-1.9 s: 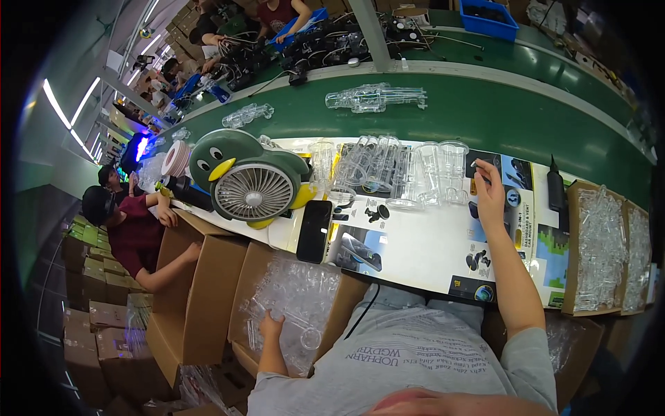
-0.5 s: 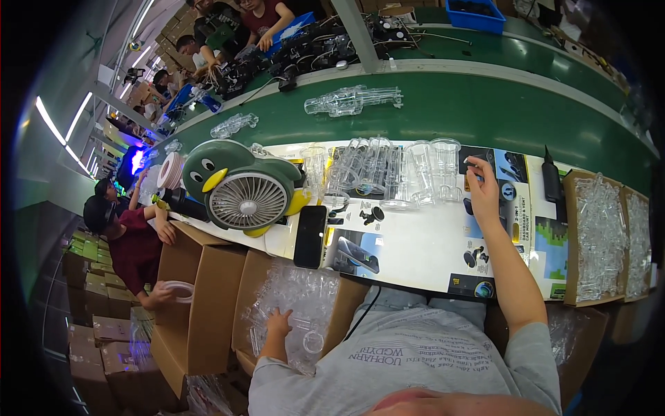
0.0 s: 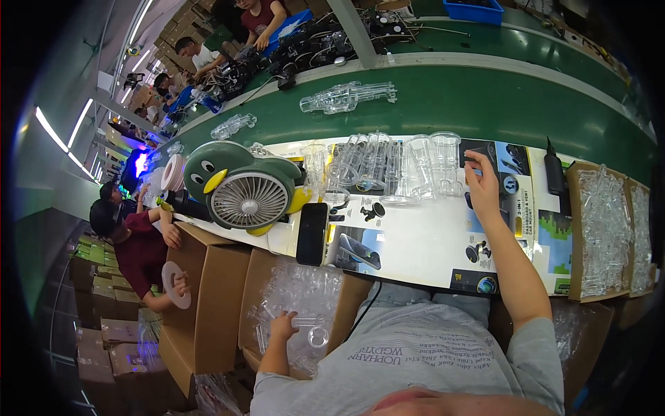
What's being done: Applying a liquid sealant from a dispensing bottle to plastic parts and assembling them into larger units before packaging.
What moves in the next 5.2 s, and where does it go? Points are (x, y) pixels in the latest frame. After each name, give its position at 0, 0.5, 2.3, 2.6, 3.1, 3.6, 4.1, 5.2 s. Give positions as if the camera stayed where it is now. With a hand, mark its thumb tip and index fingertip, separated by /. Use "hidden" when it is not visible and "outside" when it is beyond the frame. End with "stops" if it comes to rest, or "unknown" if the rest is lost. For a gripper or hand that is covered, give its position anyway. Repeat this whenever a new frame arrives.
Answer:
clear plastic flanged barrel: (306, 329) (291, 313) (469, 189) (456, 204) (454, 195) (464, 192) (523, 163) (500, 167)
clear plastic flanged barrel: hidden hidden (362, 196) (343, 179) (423, 195) (438, 191) (497, 148) (476, 164)
left hand: (297, 332)/(294, 314) (282, 316)/(271, 301) (318, 203)/(324, 194) (316, 198)/(325, 187) (424, 226)/(406, 214) (437, 233)/(434, 217) (413, 226)/(408, 204) (380, 261)/(385, 256)
right hand: (468, 167)/(467, 155) (466, 169)/(466, 155) (468, 176)/(451, 155) (442, 210)/(435, 173) (458, 195)/(428, 168) (449, 196)/(444, 156) (507, 153)/(503, 127) (496, 152)/(509, 130)

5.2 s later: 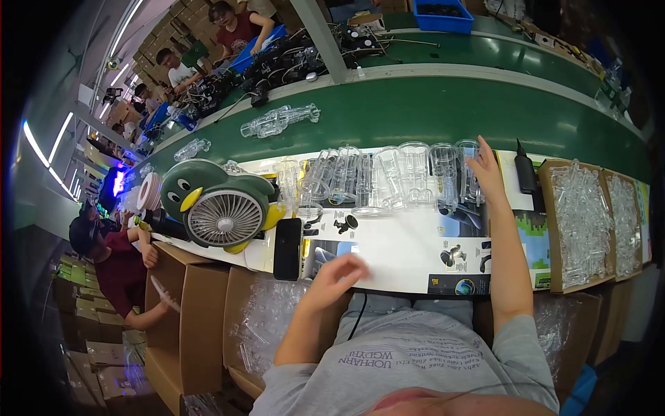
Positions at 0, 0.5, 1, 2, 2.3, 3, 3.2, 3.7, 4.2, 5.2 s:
clear plastic flanged barrel: hidden hidden hidden hidden (279, 323) (336, 266) (376, 228) (414, 157) (405, 166) (411, 166)
clear plastic flanged barrel: hidden hidden hidden hidden (260, 297) (287, 205) (318, 177) (288, 187) (362, 174) (379, 169)
left hand: (357, 272)/(362, 266) (284, 315)/(281, 314) (300, 316)/(289, 307) (307, 322)/(290, 311) (268, 316)/(253, 303) (289, 227)/(293, 200) (322, 194)/(329, 184) (305, 199)/(279, 175) (348, 181)/(365, 167) (284, 243)/(292, 233)
right hand: (467, 158)/(479, 136) (465, 156)/(478, 137) (493, 151)/(499, 139) (494, 153)/(500, 138) (497, 152)/(503, 139) (418, 219)/(395, 193) (432, 228)/(389, 197) (439, 190)/(434, 154) (412, 202)/(410, 181) (417, 200)/(420, 171)

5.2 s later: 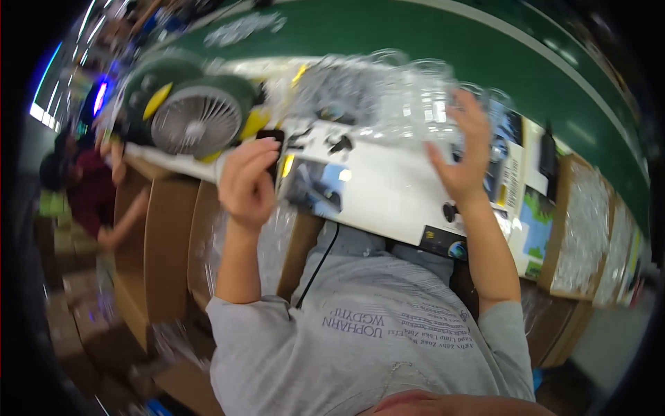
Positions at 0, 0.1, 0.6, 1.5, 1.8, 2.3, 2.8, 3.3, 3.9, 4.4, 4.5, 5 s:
crumpled clear plastic film: hidden hidden (266, 253) (284, 255) (263, 254) (281, 235) (281, 248) (291, 241) (268, 247) (265, 247) (274, 247) (252, 236)
left hand: (257, 161)/(269, 149) (197, 215)/(198, 203) (263, 265)/(261, 270) (281, 254)/(284, 252) (243, 244)/(242, 241) (260, 231)/(262, 229) (251, 215)/(252, 211) (261, 211)/(257, 213) (252, 241)/(253, 244) (236, 230)/(237, 233) (238, 230)/(237, 229) (216, 244)/(215, 245)
right hand: (434, 139)/(450, 107) (448, 139)/(464, 118) (447, 169)/(457, 162) (289, 253)/(277, 246) (276, 246)/(267, 243) (285, 245)/(277, 224) (289, 261)/(284, 256) (298, 252)/(297, 244) (275, 251)/(262, 238) (281, 249)/(269, 246) (276, 251)/(263, 246) (263, 235)/(259, 217)

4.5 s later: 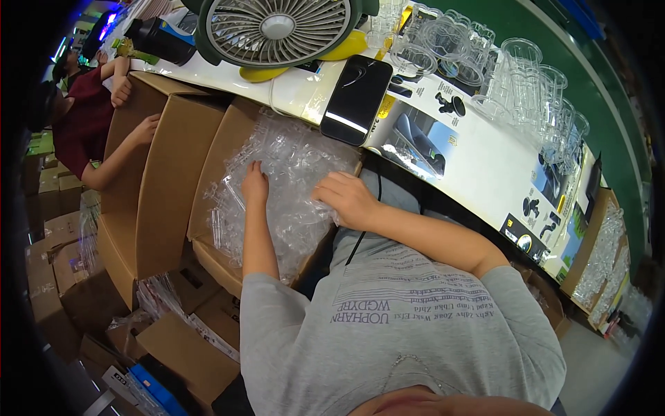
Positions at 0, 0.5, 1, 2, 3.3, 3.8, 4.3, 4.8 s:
crumpled clear plastic film: (312, 196) (289, 180) (305, 194) (310, 190) (299, 191) (293, 179) (287, 190) (262, 189)
left hand: (261, 169)/(259, 168) (233, 183)/(231, 184) (267, 185)/(273, 188) (258, 175)/(260, 164) (269, 187)/(271, 185) (280, 178)/(270, 164) (263, 177)/(281, 168) (245, 201)/(255, 197)
right hand: (331, 203)/(318, 195) (316, 181)/(316, 157) (327, 194)/(316, 183) (322, 196)/(324, 177) (317, 191)/(289, 172) (309, 186)/(300, 168) (302, 189)/(286, 186) (262, 187)/(255, 184)

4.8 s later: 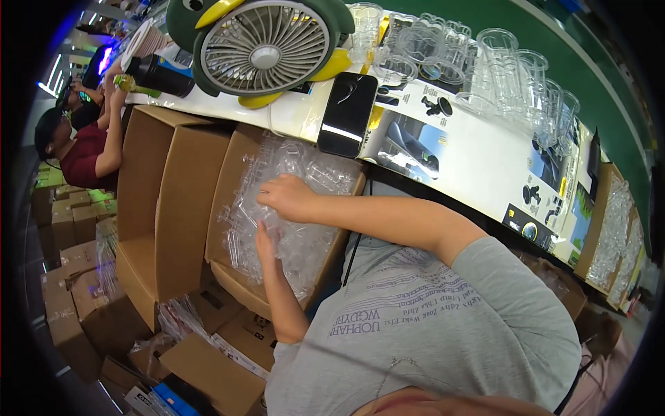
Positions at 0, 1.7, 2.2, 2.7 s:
crumpled clear plastic film: (272, 208) (516, 300) (522, 300) (541, 288)
left hand: (258, 221)/(267, 217) (262, 214)/(259, 201) (293, 184)/(287, 170) (328, 190)/(311, 169)
right hand: (271, 206)/(264, 204) (538, 299)/(530, 301) (513, 292)/(519, 301) (514, 282)/(519, 272)

